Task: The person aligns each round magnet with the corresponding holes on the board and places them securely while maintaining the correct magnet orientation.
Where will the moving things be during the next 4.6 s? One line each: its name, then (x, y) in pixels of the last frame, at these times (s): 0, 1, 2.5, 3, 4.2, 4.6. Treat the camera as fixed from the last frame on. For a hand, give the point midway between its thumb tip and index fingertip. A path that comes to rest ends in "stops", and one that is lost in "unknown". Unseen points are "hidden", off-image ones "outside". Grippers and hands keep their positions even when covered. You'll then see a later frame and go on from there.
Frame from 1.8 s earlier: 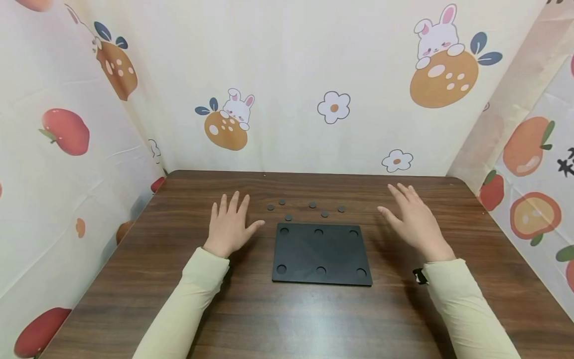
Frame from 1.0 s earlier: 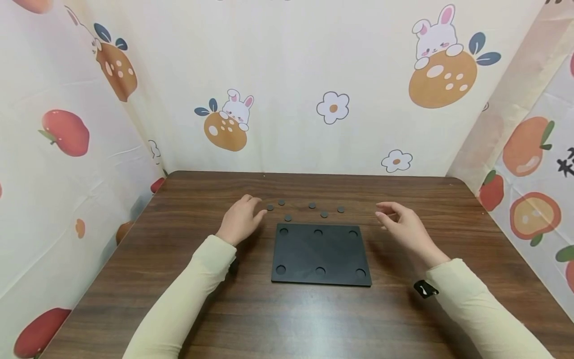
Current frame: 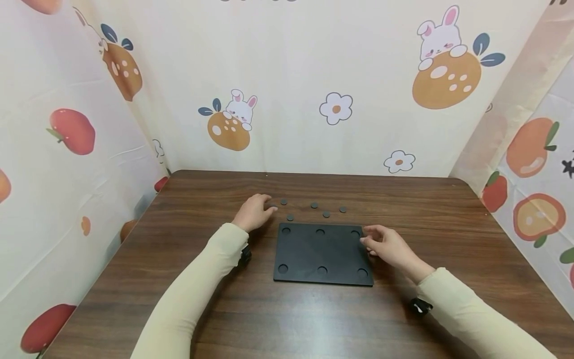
left hand: (274, 204) (275, 208) (272, 210) (270, 212) (275, 213) (277, 215)

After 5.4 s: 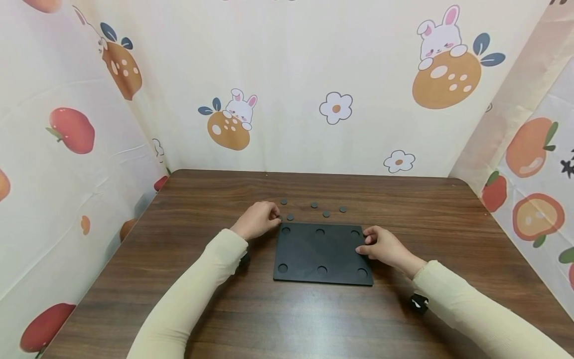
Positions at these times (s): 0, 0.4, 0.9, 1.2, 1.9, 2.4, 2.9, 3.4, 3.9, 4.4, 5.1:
dark round magnet: (279, 217) (282, 221) (285, 226) (286, 227) stops
left hand: (279, 220) (282, 223) (285, 228) (286, 229) (288, 231) (288, 232) (288, 232) (288, 231) (288, 230) (289, 216) (291, 213)

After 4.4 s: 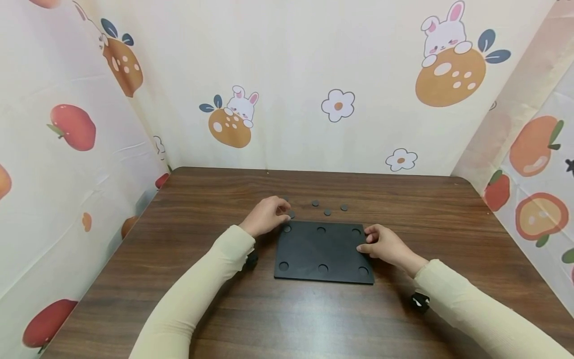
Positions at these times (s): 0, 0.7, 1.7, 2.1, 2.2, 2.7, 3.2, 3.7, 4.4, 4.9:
dark round magnet: (291, 214) (291, 214) (291, 215) (291, 215) (291, 215) (291, 216) (290, 216) (288, 217) (289, 223) (291, 231)
left hand: (290, 215) (292, 211) (292, 217) (292, 217) (292, 218) (291, 218) (291, 219) (290, 220) (290, 226) (290, 234)

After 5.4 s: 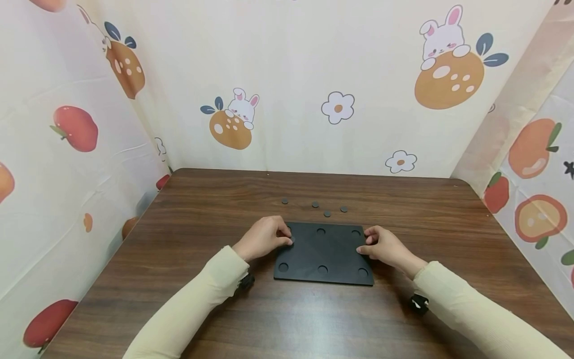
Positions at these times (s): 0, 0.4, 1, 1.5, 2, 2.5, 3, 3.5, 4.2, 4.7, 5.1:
dark round magnet: (291, 239) (291, 246) (285, 257) (282, 264) stops
left hand: (292, 242) (291, 249) (285, 261) (282, 269) stops

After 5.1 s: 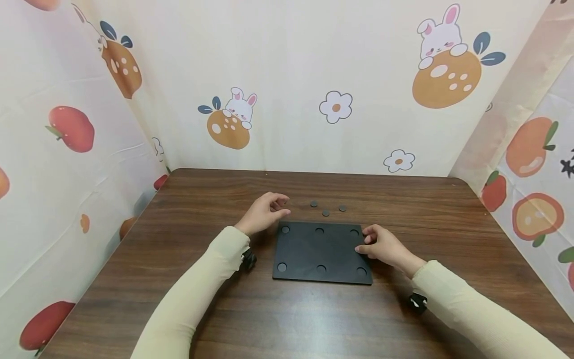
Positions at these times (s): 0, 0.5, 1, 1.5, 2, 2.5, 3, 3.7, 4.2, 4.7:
dark round magnet: (283, 201) (283, 201) (283, 201) (283, 201) (283, 201) (283, 201) (283, 201) (285, 203) (289, 205) (293, 206)

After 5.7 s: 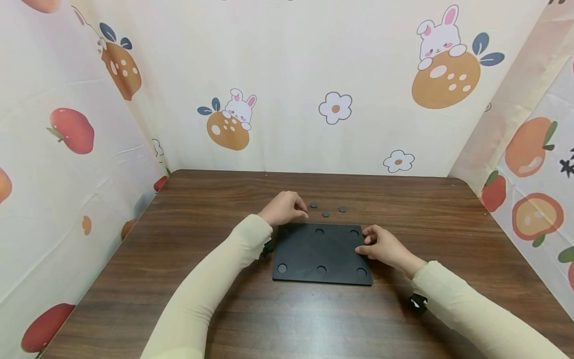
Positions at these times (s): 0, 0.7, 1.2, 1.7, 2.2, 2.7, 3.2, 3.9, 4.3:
dark round magnet: (307, 214) (319, 223) (321, 229) stops
left hand: (308, 216) (320, 227) (324, 231) (323, 233) (323, 235) (323, 236) (323, 234) (313, 220) (298, 217)

